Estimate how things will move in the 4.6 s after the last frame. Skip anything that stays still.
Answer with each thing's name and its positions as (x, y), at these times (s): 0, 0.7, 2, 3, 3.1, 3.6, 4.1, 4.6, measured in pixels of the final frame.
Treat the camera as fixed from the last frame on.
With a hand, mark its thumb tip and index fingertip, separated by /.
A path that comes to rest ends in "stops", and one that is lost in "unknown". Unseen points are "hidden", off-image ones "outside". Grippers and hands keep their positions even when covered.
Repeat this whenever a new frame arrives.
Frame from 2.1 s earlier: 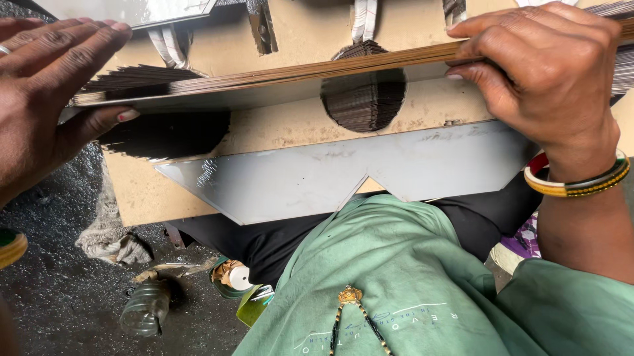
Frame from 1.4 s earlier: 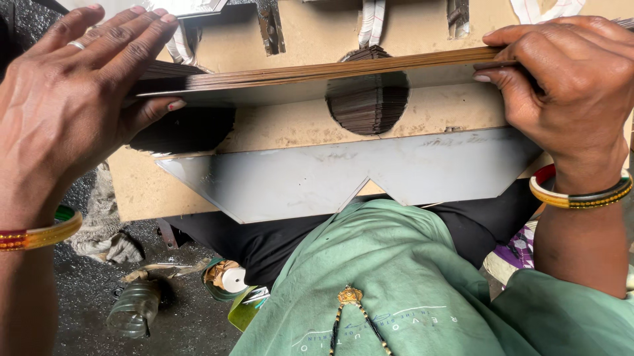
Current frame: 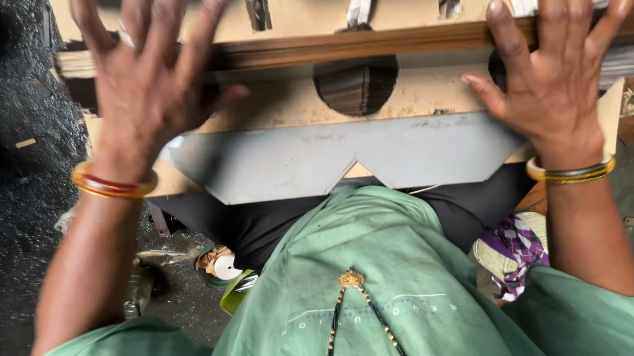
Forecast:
notched grey steel sheet: (355, 141) (355, 139) (380, 83) (409, 143) (406, 137) (385, 93) (366, 79) (377, 88)
left hand: (245, 88)/(222, 1) (340, 186)/(320, 118) (340, 83)/(341, 54) (363, 157)/(361, 144) (367, 151)/(363, 137) (364, 89)/(365, 74) (347, 72)/(344, 61) (372, 76)/(367, 75)
right hand: (477, 77)/(498, 22) (374, 170)/(384, 115) outside outside outside outside outside outside

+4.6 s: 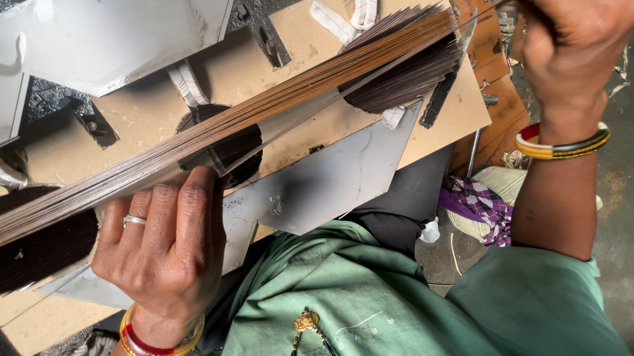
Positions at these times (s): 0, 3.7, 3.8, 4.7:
notched grey steel sheet: (226, 166) (205, 157) (227, 137) (215, 141)
left hand: (205, 166)/(199, 168) (198, 154)/(194, 155) (191, 143)/(188, 146) (219, 150)/(147, 60)

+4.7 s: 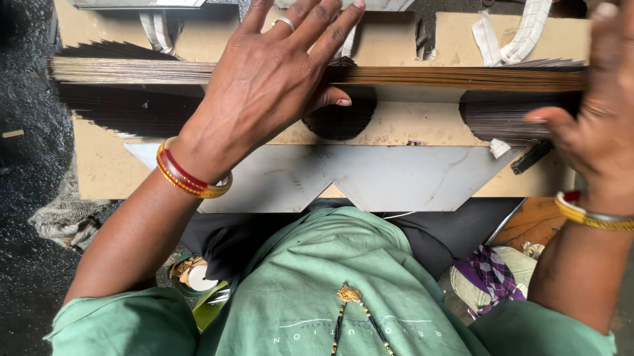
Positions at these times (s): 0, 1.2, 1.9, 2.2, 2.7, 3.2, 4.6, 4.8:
notched grey steel sheet: (334, 164) (332, 163) (332, 170) (320, 175) (300, 107) (295, 90) (319, 82) (321, 77)
left hand: (345, 101)/outside (319, 204)/(309, 133) (319, 202)/(330, 198) (139, 165)/(133, 160) (59, 75)/(17, 70) (73, 112)/(41, 97) (316, 99)/(311, 96) (316, 86)/(311, 90)
right hand: (524, 114)/(610, 17) (356, 189)/(370, 137) (425, 205)/(429, 192) (445, 190)/(448, 180) (431, 171)/(436, 162) (433, 119)/(450, 108) (416, 107)/(434, 110) (404, 105)/(424, 104)

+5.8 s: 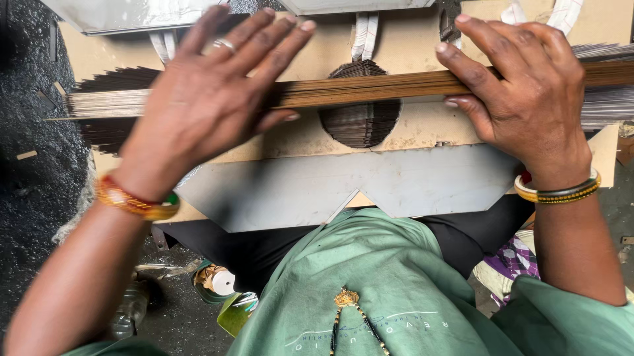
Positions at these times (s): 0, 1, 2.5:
notched grey steel sheet: (358, 171) (359, 167) (384, 159)
left hand: (308, 117)/(312, 14) (346, 206)/(328, 145) (338, 153)/(344, 146)
right hand: (444, 100)/(446, 51) (378, 198)/(391, 143) outside

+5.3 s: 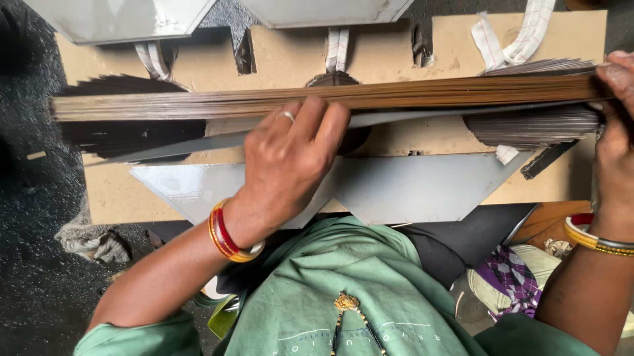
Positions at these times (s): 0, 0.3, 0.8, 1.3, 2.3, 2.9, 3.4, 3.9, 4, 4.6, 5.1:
notched grey steel sheet: (337, 123) (335, 115) (332, 109) (321, 124) (315, 117) (320, 120) (326, 112) (327, 108) (326, 106) hidden hidden
knife with black taped handle: (547, 159) (547, 159) (535, 164) (516, 161) (431, 147) (422, 157) (493, 164) (536, 169) stops
left hand: (326, 106)/(330, 106) (312, 103)/(320, 97) (281, 100)/(269, 105) (285, 119)/(285, 120) (294, 113)/(292, 108) (290, 122)/(294, 102) (288, 103)/(289, 87) (303, 119)/(284, 55) (308, 115)/(288, 46) (283, 119)/(279, 58) (325, 218)/(310, 147)
right hand: (607, 105)/(601, 87) (603, 108)/(610, 81) (556, 170)/(551, 155) (580, 227)/(601, 222) (493, 154)/(458, 143) (458, 184)/(455, 158) unknown

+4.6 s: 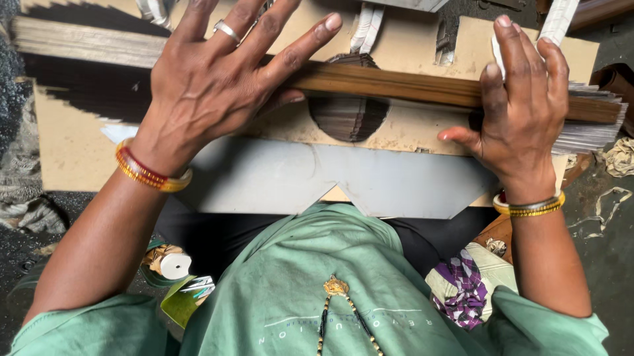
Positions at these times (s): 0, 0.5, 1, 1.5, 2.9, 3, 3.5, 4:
notched grey steel sheet: (338, 164) (339, 163) (341, 163) (341, 171) (307, 93) (311, 98) (311, 102) (312, 91)
left hand: (296, 96)/(312, 26) (317, 206)/(314, 130) (319, 203)/(314, 134) (318, 200)/(333, 186) outside outside (39, 52)/(8, 59) outside
right hand: (438, 145)/(489, 70) (364, 194)/(383, 146) (352, 195)/(379, 141) (406, 202)/(417, 187) (425, 154)/(428, 152) (425, 152)/(428, 150) (425, 149)/(427, 149) (428, 121)/(429, 128)

